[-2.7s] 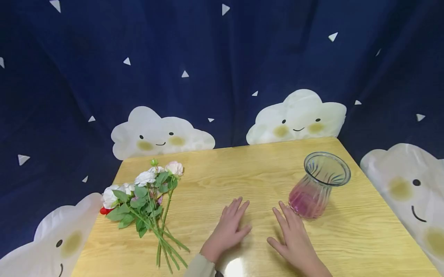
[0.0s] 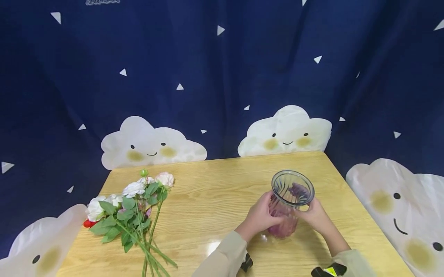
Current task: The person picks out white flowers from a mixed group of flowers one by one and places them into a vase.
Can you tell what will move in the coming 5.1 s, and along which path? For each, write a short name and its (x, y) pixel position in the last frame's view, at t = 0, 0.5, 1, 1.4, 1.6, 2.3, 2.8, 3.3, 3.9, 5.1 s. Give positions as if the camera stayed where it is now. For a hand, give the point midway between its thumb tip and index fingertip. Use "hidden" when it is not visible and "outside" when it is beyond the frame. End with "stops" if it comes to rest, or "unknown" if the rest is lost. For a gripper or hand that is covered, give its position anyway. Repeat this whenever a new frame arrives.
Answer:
pink and gray ribbed glass vase: (287, 206) (261, 208) (252, 208) stops
white rose spray with green bud: (138, 209) (138, 209) (138, 209) (138, 209) (138, 208) (145, 202) (153, 193) (178, 171) (192, 158) (227, 119)
left hand: (284, 203) (259, 205) (217, 203) (155, 223) (144, 236) (145, 235) (151, 220) (175, 201) (195, 190) (237, 157)
right hand: (293, 197) (266, 197) (259, 198) stops

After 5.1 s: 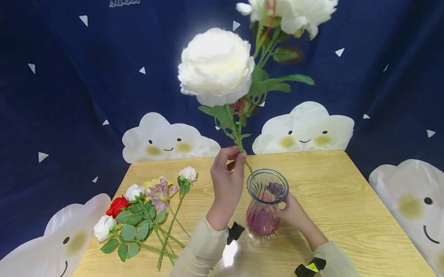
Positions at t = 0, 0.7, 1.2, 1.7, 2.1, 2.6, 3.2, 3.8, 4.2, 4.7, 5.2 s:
white rose spray with green bud: (237, 115) (251, 139) (260, 145) (272, 168) stops
large white rose with dark leaves: (140, 245) (140, 245) (140, 245) (140, 245) (140, 245) (140, 245) (140, 245) (138, 241) (137, 243) (133, 223) (143, 186)
left hand: (245, 153) (258, 175) (261, 181) (255, 182) (229, 188) (183, 206) (160, 231) (153, 242) (152, 253) (145, 237) (157, 203)

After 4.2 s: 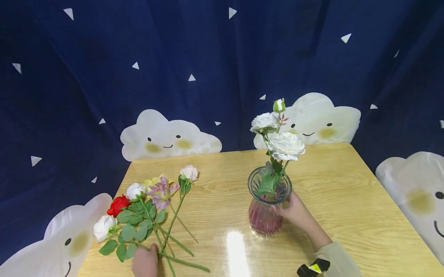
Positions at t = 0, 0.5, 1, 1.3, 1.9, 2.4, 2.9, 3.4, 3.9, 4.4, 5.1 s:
large white rose with dark leaves: (137, 245) (133, 225) (140, 188) (149, 171) (183, 142) (211, 119) (230, 106) (251, 120) (277, 160) (273, 161) (273, 161)
left hand: (155, 253) (147, 237) (157, 204) (165, 190) (195, 162) (224, 146) (243, 141) (263, 152) (273, 178) (240, 180) (195, 196)

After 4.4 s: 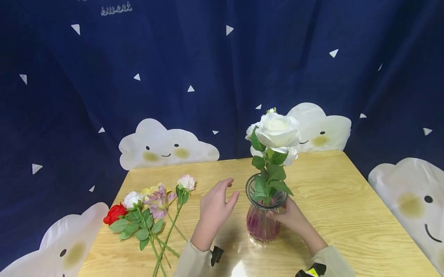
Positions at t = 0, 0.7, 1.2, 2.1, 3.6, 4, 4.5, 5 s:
white rose with broad green leaves: (146, 226) (146, 226) (146, 226) (144, 226) (160, 160) (168, 156) (184, 140) (223, 123)
left hand: (238, 185) (194, 203) (165, 221) (156, 250) (171, 191) (178, 189) (199, 174) (239, 163)

